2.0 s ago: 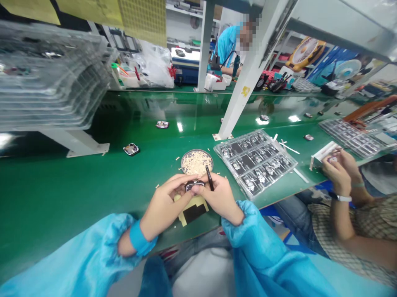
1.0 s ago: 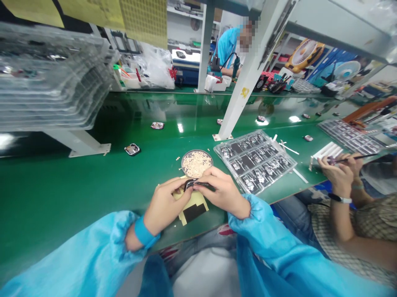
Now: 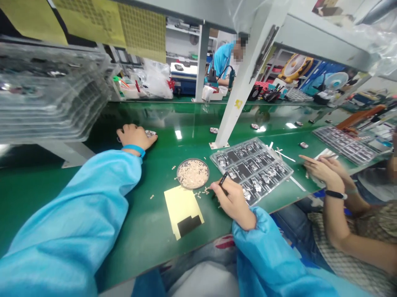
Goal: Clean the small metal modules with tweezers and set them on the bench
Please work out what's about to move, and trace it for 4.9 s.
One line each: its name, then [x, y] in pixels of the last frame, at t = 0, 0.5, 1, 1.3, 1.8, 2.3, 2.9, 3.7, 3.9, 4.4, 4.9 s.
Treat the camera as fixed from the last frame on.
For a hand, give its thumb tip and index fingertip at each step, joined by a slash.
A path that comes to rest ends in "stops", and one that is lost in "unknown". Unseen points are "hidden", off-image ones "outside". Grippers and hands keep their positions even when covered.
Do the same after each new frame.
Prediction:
black tweezers: [221, 181] [207, 197] [218, 192] [219, 196] [215, 198] [215, 196] [217, 200] [242, 175] [217, 194] [203, 197] [203, 197]
dark-rimmed metal module: [120, 137] [119, 148] stops
purple-rimmed metal module: [150, 133] [178, 203] [176, 199] [176, 200] [178, 201] [179, 201] [185, 203] [182, 210] [177, 208] [181, 205] [182, 205]
left hand: [159, 136]/[148, 136] [186, 207]/[192, 190] [187, 206]/[192, 190] [187, 197]/[191, 192] [186, 199]/[191, 192] [184, 202]/[191, 190] [187, 197]/[193, 192] [192, 199]/[188, 196] [186, 191]/[189, 193] [186, 210]/[192, 188] [187, 211]/[192, 188]
right hand: [213, 187]/[212, 193] [198, 206]/[199, 202] [210, 195]/[213, 195] [205, 199]/[207, 197] [201, 201]/[200, 199] [201, 202]/[201, 198] [209, 204]/[210, 204] [228, 179]/[234, 180] [204, 203]/[207, 202] [190, 204]/[196, 212] [191, 206]/[200, 212]

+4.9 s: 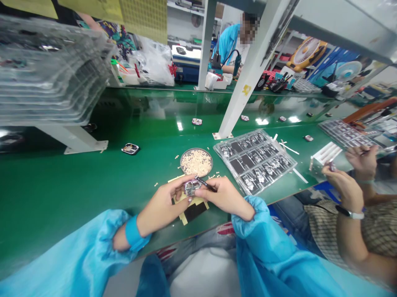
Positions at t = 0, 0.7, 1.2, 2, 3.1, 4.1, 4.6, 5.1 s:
black tweezers: [207, 185] [208, 179] [203, 176] [207, 176] [203, 184] [222, 177] [208, 191] [213, 181]
purple-rimmed metal module: [192, 188] [192, 187] [192, 186] [193, 186] [186, 187] [157, 126] [135, 128] [135, 128]
purple-rimmed metal module: [197, 121] [197, 121] [197, 121] [197, 121] [197, 121] [181, 125] [180, 190] [182, 190]
left hand: [191, 198]/[195, 177] [196, 193]/[197, 177] [197, 191]/[198, 175] [193, 190]/[197, 182] [186, 189]/[190, 190] [188, 134]/[180, 127] [191, 186]/[194, 183] [188, 187]/[194, 181]
right hand: [195, 193]/[204, 199] [194, 189]/[203, 196] [192, 187]/[197, 178] [188, 188]/[197, 188] [193, 188]/[190, 183] [214, 180]/[213, 182] [200, 198]/[200, 194] [200, 186]/[200, 183]

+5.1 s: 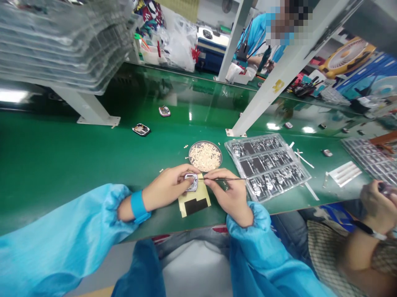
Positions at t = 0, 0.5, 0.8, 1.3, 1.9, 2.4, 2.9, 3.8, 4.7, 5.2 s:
black tweezers: [222, 179] [221, 181] [223, 180] [225, 178] [252, 158] [250, 150] [223, 178] [220, 175] [219, 173] [215, 174]
purple-rimmed metal module: [191, 182] [189, 182] [190, 181] [193, 183] [197, 188] [192, 186] [199, 180] [199, 179] [200, 179] [201, 183]
left hand: [194, 179]/[200, 175] [194, 180]/[200, 175] [195, 177]/[200, 175] [196, 176]/[201, 173] [200, 184]/[196, 175] [195, 171]/[194, 175] [195, 189]/[201, 169] [197, 185]/[202, 171] stops
right hand: [207, 181]/[208, 178] [205, 181]/[204, 179] [206, 184]/[207, 180] [208, 185]/[212, 183] [247, 156]/[246, 154] [241, 151]/[244, 151] [202, 186]/[203, 188] [202, 179]/[204, 188] [199, 183]/[206, 175] [195, 184]/[202, 185]

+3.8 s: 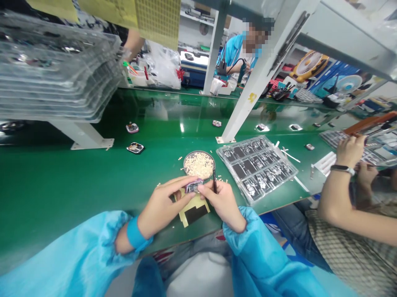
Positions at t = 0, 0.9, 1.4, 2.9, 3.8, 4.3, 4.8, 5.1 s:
black tweezers: [215, 181] [213, 179] [209, 180] [214, 165] [228, 180] [215, 189] [222, 190] [219, 188]
purple-rimmed metal module: [194, 186] [195, 186] [196, 189] [187, 183] [176, 154] [169, 136] stops
purple-rimmed metal module: [216, 123] [216, 123] [216, 123] [216, 123] [211, 120] [187, 187] [189, 192] [190, 191]
left hand: [195, 193]/[198, 179] [196, 194]/[196, 177] [195, 194]/[201, 184] [188, 185]/[188, 176] [218, 117]/[216, 115] [197, 187]/[197, 182] stops
right hand: [198, 187]/[202, 195] [196, 191]/[202, 182] [192, 192]/[199, 193] [211, 167]/[209, 172] [217, 182]/[215, 181] [204, 199]/[204, 195] [208, 195]/[210, 192] [205, 191]/[205, 189]

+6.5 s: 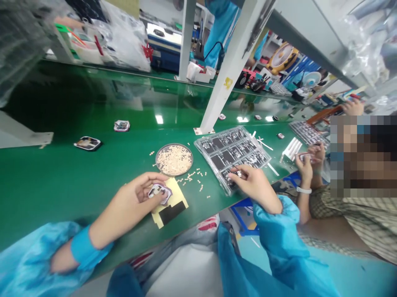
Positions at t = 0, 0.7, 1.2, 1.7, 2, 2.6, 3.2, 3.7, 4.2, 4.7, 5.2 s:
black tweezers: [239, 173] [225, 176] [184, 186] [183, 181] [185, 178] [186, 176] [184, 176] [188, 182] [179, 187] [192, 162] [204, 167]
purple-rimmed metal module: [159, 194] [154, 200] [159, 189] [161, 189] [161, 188] [161, 189] [162, 189] [156, 193] [153, 191] [161, 188] [119, 120]
black-rimmed metal module: [87, 144] [87, 144] [87, 144] [87, 144] [87, 144] [87, 144] [87, 144] [87, 144] [87, 144] [87, 144] [110, 152]
left hand: [169, 192]/[167, 181] [166, 181]/[172, 190] [164, 200]/[171, 175] [170, 195]/[172, 176] [168, 193]/[171, 176] [167, 192]/[174, 179] [170, 190]/[175, 180] [164, 192]/[172, 181] [162, 191]/[172, 180] [162, 187]/[165, 176] [120, 115]/[112, 111]
right hand: [230, 174]/[232, 173] [210, 181]/[216, 178] [170, 193]/[175, 201] [170, 188]/[178, 202] [169, 189]/[180, 190] [162, 192]/[176, 188] [166, 188]/[172, 175] [177, 187]/[176, 185] [170, 190]/[166, 187] [188, 165]/[186, 164] [200, 172]/[198, 178]

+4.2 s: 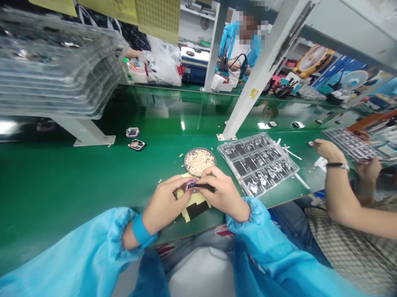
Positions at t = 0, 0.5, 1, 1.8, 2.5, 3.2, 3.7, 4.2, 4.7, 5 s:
black tweezers: [205, 186] [217, 165] [228, 170] [224, 181] [221, 184] [219, 190] stops
purple-rimmed metal module: [189, 186] [194, 184] [160, 127] [144, 128] stops
black-rimmed metal module: [136, 144] [136, 144] [153, 152] [186, 167] [191, 186] [191, 186] [192, 187] [191, 184] stops
left hand: [191, 188]/[198, 179] [191, 185]/[192, 176] [160, 123]/[154, 119] [193, 174]/[188, 160] [193, 186]/[196, 182] [194, 186]/[196, 181] [192, 188]/[194, 182] [194, 185]/[194, 179] stops
right hand: [198, 188]/[194, 185] [213, 167]/[212, 166] [224, 175]/[222, 180] [213, 191]/[215, 186] [208, 190]/[211, 187] [204, 191]/[207, 188] [204, 197]/[207, 189] [207, 198]/[213, 195] [204, 197]/[206, 194] [205, 196]/[210, 193]

